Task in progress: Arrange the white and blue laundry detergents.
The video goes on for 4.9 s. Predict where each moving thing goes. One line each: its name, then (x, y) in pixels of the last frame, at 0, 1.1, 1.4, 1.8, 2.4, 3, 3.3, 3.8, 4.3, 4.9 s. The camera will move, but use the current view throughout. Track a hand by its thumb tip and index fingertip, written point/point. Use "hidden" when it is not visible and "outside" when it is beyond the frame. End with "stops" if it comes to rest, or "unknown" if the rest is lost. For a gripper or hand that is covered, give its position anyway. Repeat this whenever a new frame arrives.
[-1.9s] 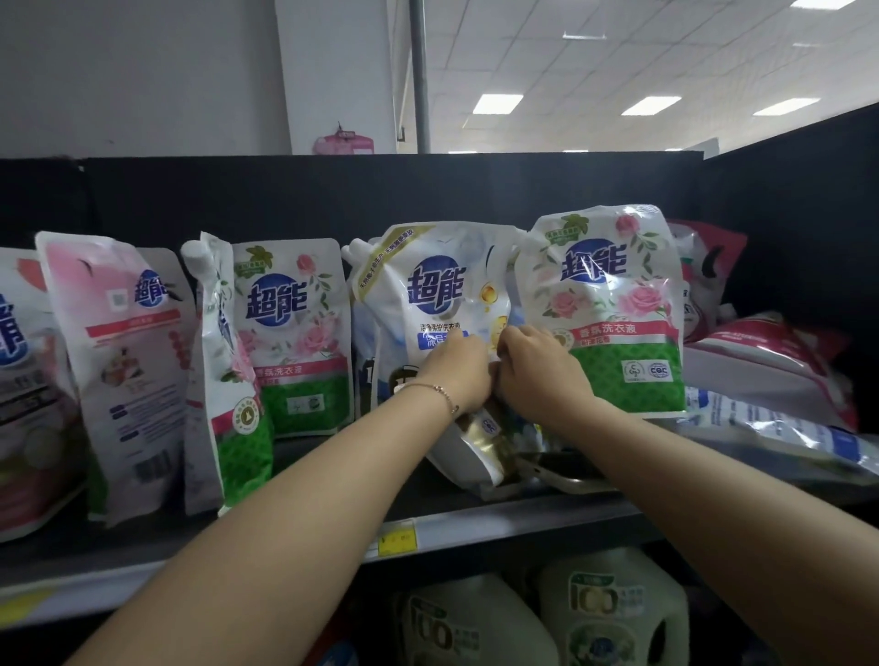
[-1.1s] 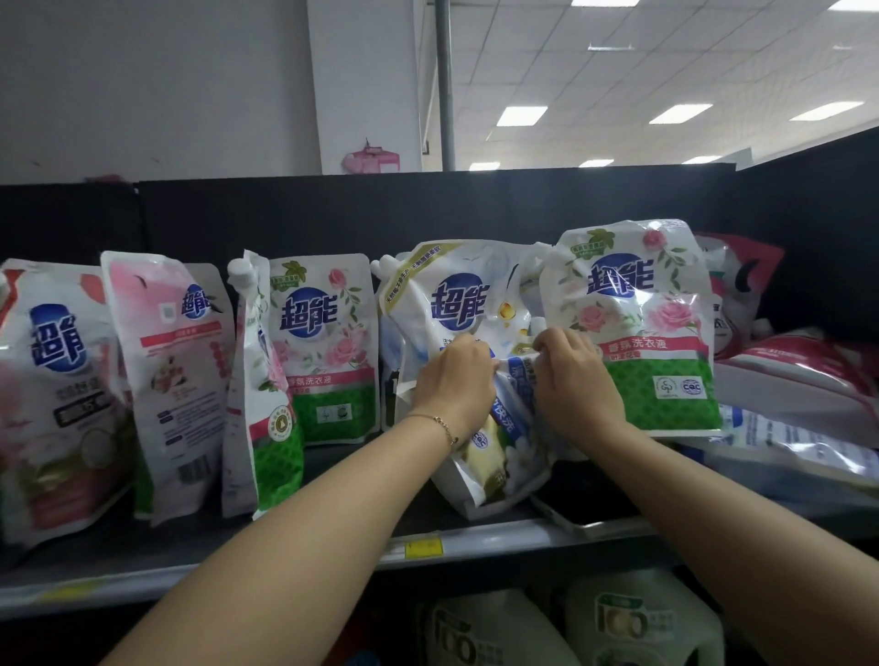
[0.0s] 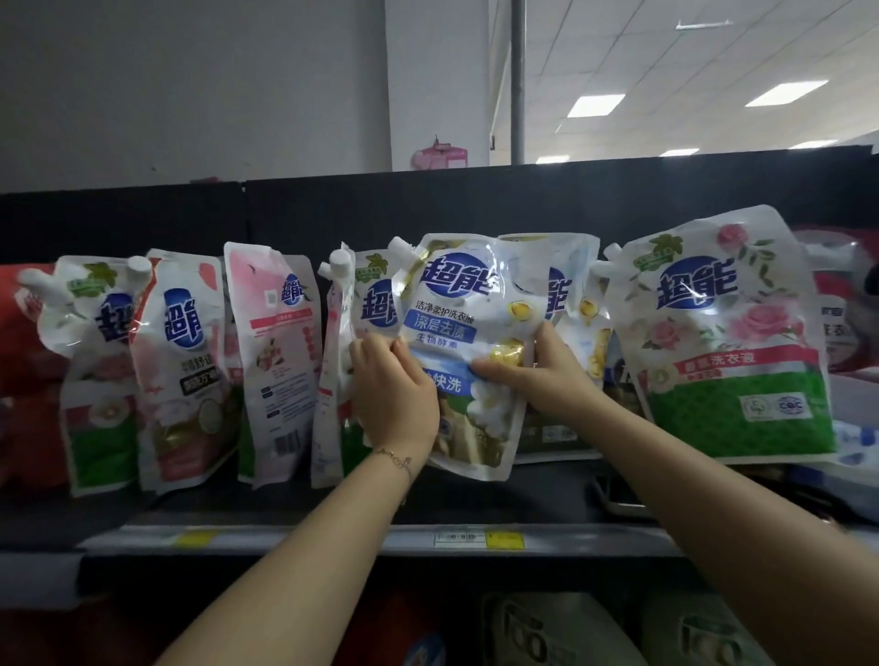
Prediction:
white and blue detergent pouch: (460, 350) (432, 370) stops
white and green rose-print detergent pouch: (721, 336) (721, 336) (722, 335) (710, 338) (705, 331) (599, 360) (589, 358) (579, 360) stops
white and blue detergent pouch with 15 badge: (854, 453) (854, 453) (854, 453) (854, 453) (854, 453) (854, 453) (854, 453) (854, 453) outside outside
left hand: (393, 337)/(400, 351) (572, 391)/(567, 385) (622, 399)/(608, 393) (693, 372)/(667, 374) (697, 367)/(650, 362) (610, 396)/(549, 359) (610, 403)/(529, 354) (648, 421)/(646, 402) (715, 453)/(710, 428) outside
right hand: (469, 362)/(500, 328) (621, 381)/(639, 389) (703, 373)/(714, 379) (744, 361)/(779, 361) (740, 354)/(790, 354) (650, 366)/(668, 344) (652, 395)/(659, 373) (706, 416)/(714, 419) (785, 456)/(787, 448) outside

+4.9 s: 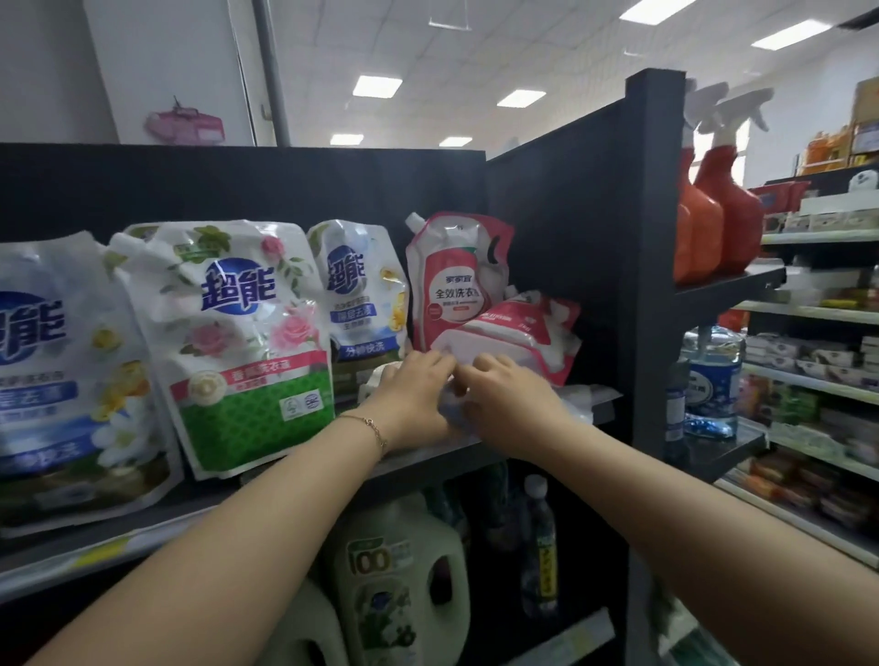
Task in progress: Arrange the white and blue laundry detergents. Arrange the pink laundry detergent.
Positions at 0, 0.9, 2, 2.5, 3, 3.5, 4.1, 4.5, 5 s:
white and blue detergent pouch with 15 badge: (474, 401) (437, 360) (392, 316) stops
pink detergent pouch: (511, 338) (511, 338) (521, 335) (515, 345) (518, 346) (523, 339) (521, 320) (498, 326) (494, 341)
left hand: (468, 415)/(459, 378) (397, 341)/(399, 347) (405, 321)/(420, 284) (473, 309)/(461, 315) (492, 318)/(483, 336) (478, 309)/(467, 319) (504, 293)/(502, 299) (494, 305)/(489, 318) (475, 305)/(471, 319)
right hand: (457, 399)/(453, 370) (467, 365)/(442, 337) (453, 352)/(447, 336) (481, 376)/(482, 310) (511, 392)/(495, 323) (503, 394)/(506, 328) (510, 382)/(524, 325) (520, 347)/(509, 322) (507, 301)/(500, 320)

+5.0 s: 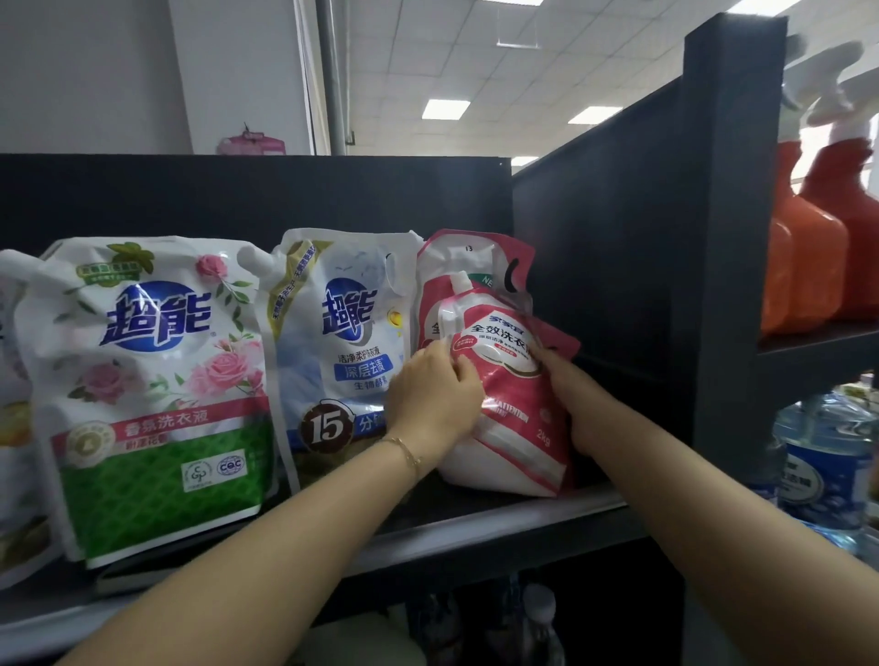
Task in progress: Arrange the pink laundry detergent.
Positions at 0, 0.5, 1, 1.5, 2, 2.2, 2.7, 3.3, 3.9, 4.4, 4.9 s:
pink detergent pouch: (504, 391) (492, 391) (514, 355) (507, 356) (496, 343) (496, 343) (496, 343) hidden hidden hidden hidden
left hand: (462, 351)/(457, 369) (474, 349)/(464, 376) (482, 348)/(442, 335) (468, 372)/(447, 362) (384, 435)/(381, 420) (277, 497)/(275, 471) outside outside outside outside outside
right hand: (515, 345)/(509, 367) (502, 348)/(504, 365) (518, 307)/(567, 307) (515, 353)/(543, 327) (429, 460)/(438, 420) (346, 512)/(355, 467) outside/(4, 593) outside outside outside outside

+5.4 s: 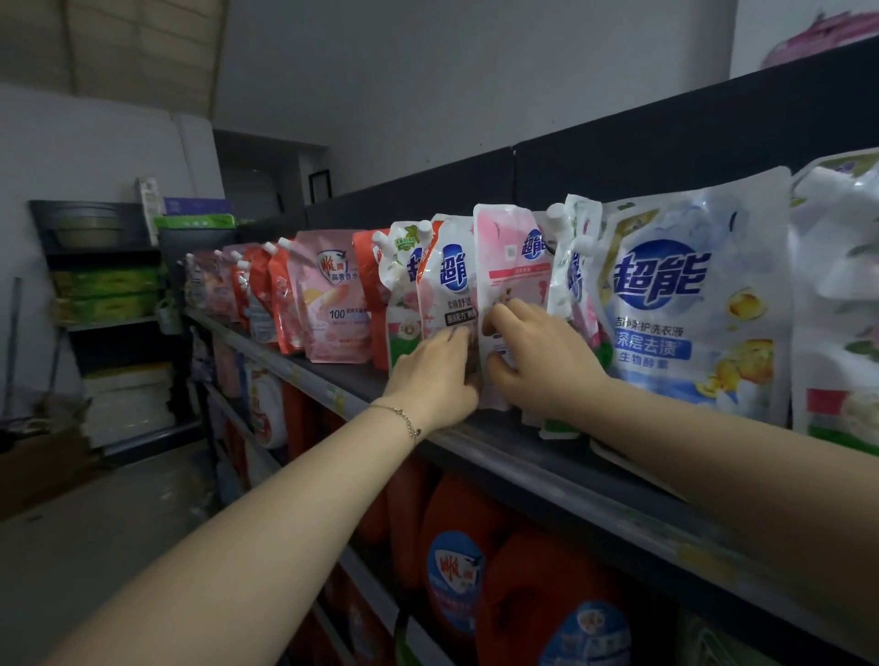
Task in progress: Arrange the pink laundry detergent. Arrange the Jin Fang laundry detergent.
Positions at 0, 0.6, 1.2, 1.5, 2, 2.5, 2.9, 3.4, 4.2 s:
left hand: (474, 376)/(471, 347) (389, 367)/(385, 346) (248, 365)/(241, 354) (206, 367)/(203, 354) (153, 361)/(150, 352) (82, 385)/(75, 376) (64, 380)/(58, 374) (49, 371)/(46, 362) (98, 363)/(95, 358)
right hand: (488, 350)/(487, 330) (430, 335)/(447, 335) (280, 350)/(289, 346) (223, 355)/(235, 349) (169, 327)/(176, 319) (79, 346)/(80, 337) (65, 348)/(66, 340) (54, 356)/(59, 350) (109, 349)/(115, 348)

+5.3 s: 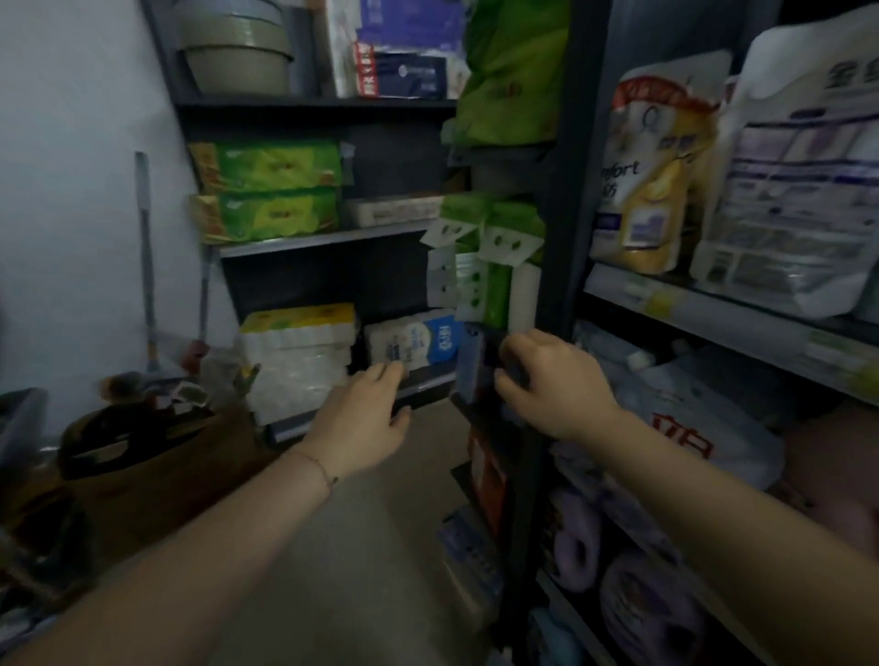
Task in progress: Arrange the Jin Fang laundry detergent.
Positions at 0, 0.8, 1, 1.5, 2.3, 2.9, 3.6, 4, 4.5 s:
white and yellow Jin Fang Comfort pouch: (803, 172) (803, 172) (815, 164) (810, 174) (808, 162) (766, 161) (841, 180) (837, 185) (836, 186)
left hand: (416, 400)/(412, 367) (697, 245)/(696, 229) (722, 210)/(720, 208) (717, 203)/(710, 196) (705, 223)/(713, 235) (720, 229)/(753, 217) (749, 245)/(765, 167) (749, 256)/(756, 169) (758, 261)/(760, 164)
right hand: (495, 367)/(508, 360) (737, 258)/(757, 217) (739, 255)/(768, 207) (772, 224)/(856, 193) (718, 251)/(791, 234) (784, 222)/(798, 204) (878, 219)/(863, 200) (778, 255)/(851, 213) (739, 240)/outside

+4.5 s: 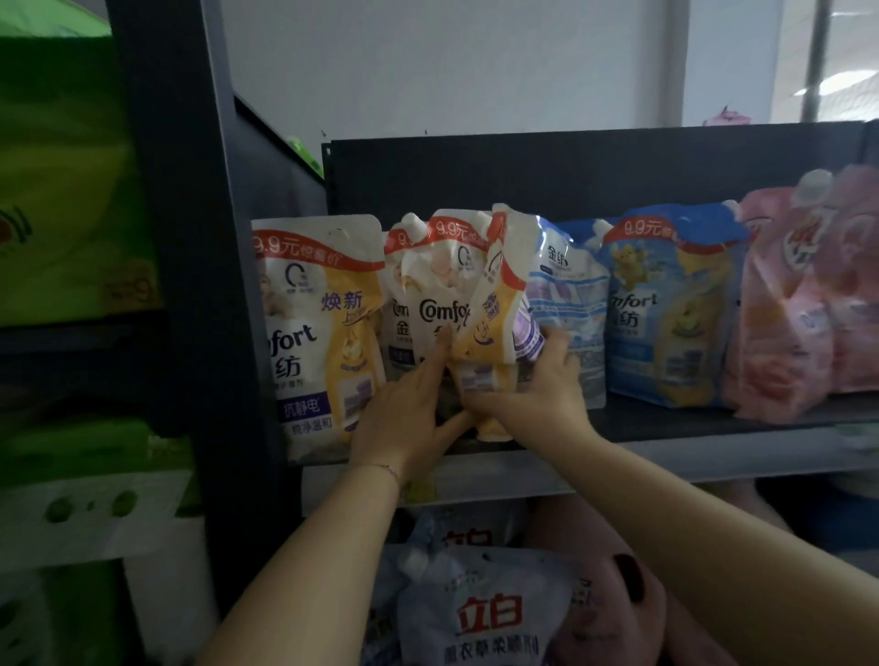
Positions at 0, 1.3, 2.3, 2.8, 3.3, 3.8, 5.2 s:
white and yellow Jin Fang Comfort pouch: (497, 327) (500, 316) (485, 323) (474, 321) (469, 317) (469, 319) (456, 318)
left hand: (489, 404)/(449, 316) (492, 415)/(424, 308) (492, 416)/(483, 341) (486, 411)/(489, 352) (461, 392)/(452, 334) (430, 392)/(419, 321) (425, 392)/(417, 358)
right hand: (461, 389)/(532, 324) (505, 379)/(499, 340) (559, 286)/(548, 298) (540, 286)/(555, 258) (450, 369)/(453, 303) (426, 384)/(426, 308) (416, 381)/(403, 312)

